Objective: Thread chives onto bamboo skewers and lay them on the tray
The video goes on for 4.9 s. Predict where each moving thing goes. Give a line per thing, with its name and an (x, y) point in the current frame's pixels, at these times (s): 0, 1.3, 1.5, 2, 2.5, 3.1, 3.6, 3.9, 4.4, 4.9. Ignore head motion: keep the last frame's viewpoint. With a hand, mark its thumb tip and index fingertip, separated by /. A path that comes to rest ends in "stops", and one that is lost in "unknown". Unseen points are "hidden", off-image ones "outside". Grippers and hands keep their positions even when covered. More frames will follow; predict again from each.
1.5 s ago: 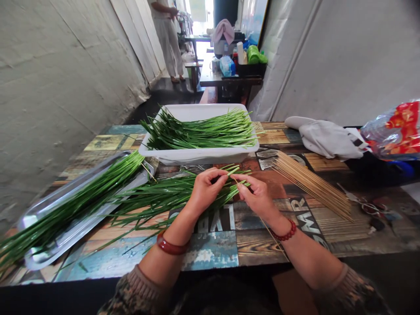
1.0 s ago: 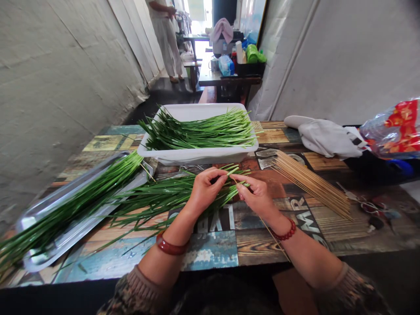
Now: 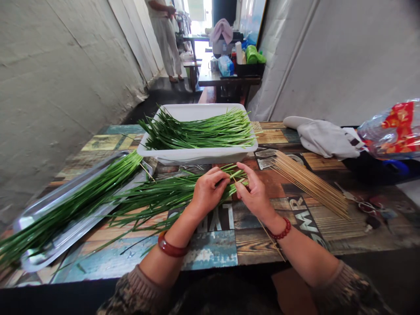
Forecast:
bamboo skewer: (257, 218) (262, 229) (262, 237) (262, 234) (261, 230) (262, 229) (262, 229) (264, 230) (263, 228) (261, 228)
small bunch of green chives: (189, 203) (186, 207) (187, 213) (186, 212) (185, 207) (189, 210) stops
left hand: (230, 180)/(232, 183) (237, 194)/(237, 193) (226, 179)/(229, 177) (228, 180)/(230, 177) (220, 183)/(221, 186) (231, 182)/(235, 183) (223, 182)/(228, 182) (229, 191)/(230, 195) (228, 185)/(228, 188) (235, 183)/(234, 186)
right hand: (236, 183)/(237, 166) (237, 183)/(236, 186) (240, 188)/(238, 190) (239, 188)/(238, 189) (238, 190)/(237, 188) (241, 189)/(238, 186) (241, 189)/(238, 186) (241, 189)/(239, 186) (241, 189)/(238, 186) (240, 192)/(235, 185)

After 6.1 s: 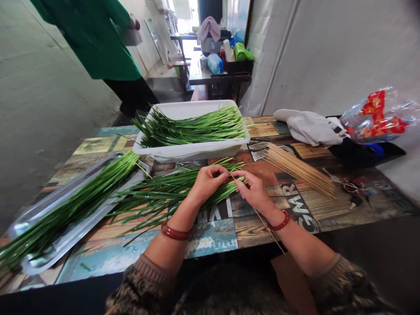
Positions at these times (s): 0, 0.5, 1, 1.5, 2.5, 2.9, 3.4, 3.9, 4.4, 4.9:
left hand: (230, 175)/(230, 177) (229, 175)/(230, 178) (228, 174)/(231, 178) (229, 175)/(230, 178) (229, 175)/(231, 180) (231, 177)/(233, 182) (233, 183)/(234, 186) (221, 174)/(223, 173) (223, 176)/(224, 178) (227, 173)/(229, 174)
right hand: (236, 181)/(231, 175) (236, 182)/(231, 176) (236, 182)/(234, 165) (236, 183)/(233, 166) (236, 182)/(233, 171) (235, 181)/(234, 173) (234, 181)/(235, 176) (234, 181)/(235, 183) (234, 181)/(235, 182) (236, 180)/(233, 178)

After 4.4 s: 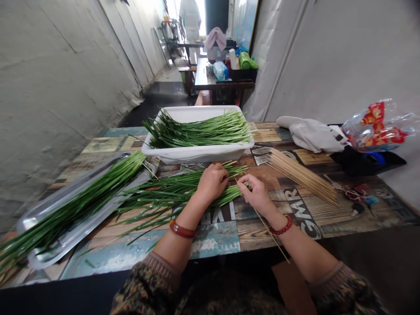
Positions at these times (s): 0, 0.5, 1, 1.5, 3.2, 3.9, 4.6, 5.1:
bamboo skewer: (262, 220) (261, 218) (261, 218) (261, 218) (260, 217) (257, 210) stops
small bunch of green chives: (190, 207) (193, 203) (192, 204) (192, 205) (193, 201) (182, 193) (184, 195) (185, 196)
left hand: (227, 179)/(228, 180) (231, 176)/(233, 177) (234, 177)/(235, 180) (233, 178)/(235, 181) (236, 181)/(238, 183) (229, 176)/(228, 174) (235, 177)/(227, 186) (238, 184)/(233, 188)
right hand: (238, 183)/(238, 185) (240, 182)/(237, 181) (239, 183)/(235, 179) (239, 183)/(236, 180) (242, 179)/(241, 177) (239, 183)/(237, 190) (239, 184)/(239, 192) (239, 185)/(239, 192)

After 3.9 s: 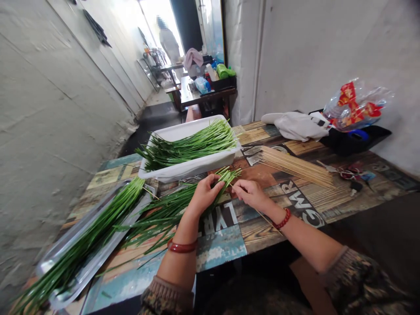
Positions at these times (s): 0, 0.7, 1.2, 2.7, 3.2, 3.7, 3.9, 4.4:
bamboo skewer: (256, 210) (255, 212) (256, 212) (259, 222) stops
small bunch of green chives: (182, 208) (184, 210) (186, 211) (194, 223) (193, 224) (193, 224) stops
left hand: (224, 183)/(224, 181) (229, 183)/(224, 193) (233, 190)/(230, 193) (224, 183)/(226, 180) (221, 180)/(223, 179) (220, 178)/(223, 179) (223, 179)/(225, 179) (227, 181)/(229, 182)
right hand: (234, 188)/(234, 195) (235, 189)/(237, 196) (234, 190)/(236, 197) (236, 186)/(237, 189) (235, 187)/(237, 188) (235, 186)/(237, 187) (235, 187)/(233, 184) (236, 186)/(231, 182)

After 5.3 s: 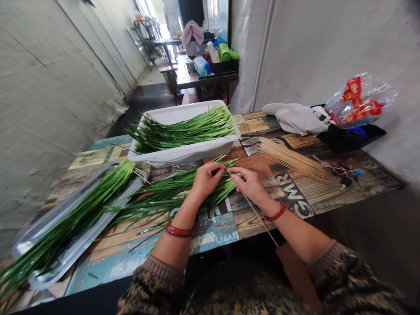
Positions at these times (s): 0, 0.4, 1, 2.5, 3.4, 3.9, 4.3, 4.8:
right hand: (231, 175)/(227, 172) (232, 175)/(230, 162) (232, 175)/(233, 169) (233, 174)/(233, 181) (232, 177)/(227, 173) stops

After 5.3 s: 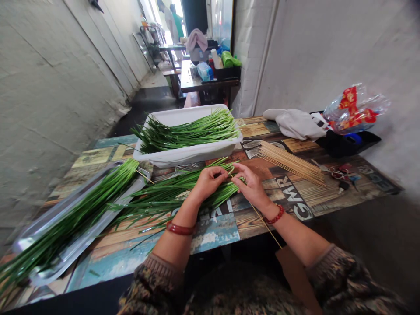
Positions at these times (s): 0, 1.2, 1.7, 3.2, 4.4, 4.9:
left hand: (230, 175)/(228, 180) (231, 179)/(231, 184) (233, 180)/(233, 185) (221, 169)/(223, 169) (220, 171)/(223, 170) (224, 173)/(229, 171)
right hand: (233, 179)/(233, 166) (248, 167)/(237, 171) (238, 171)/(239, 177) (236, 178)/(237, 181) (234, 179)/(232, 179) (236, 177)/(231, 173)

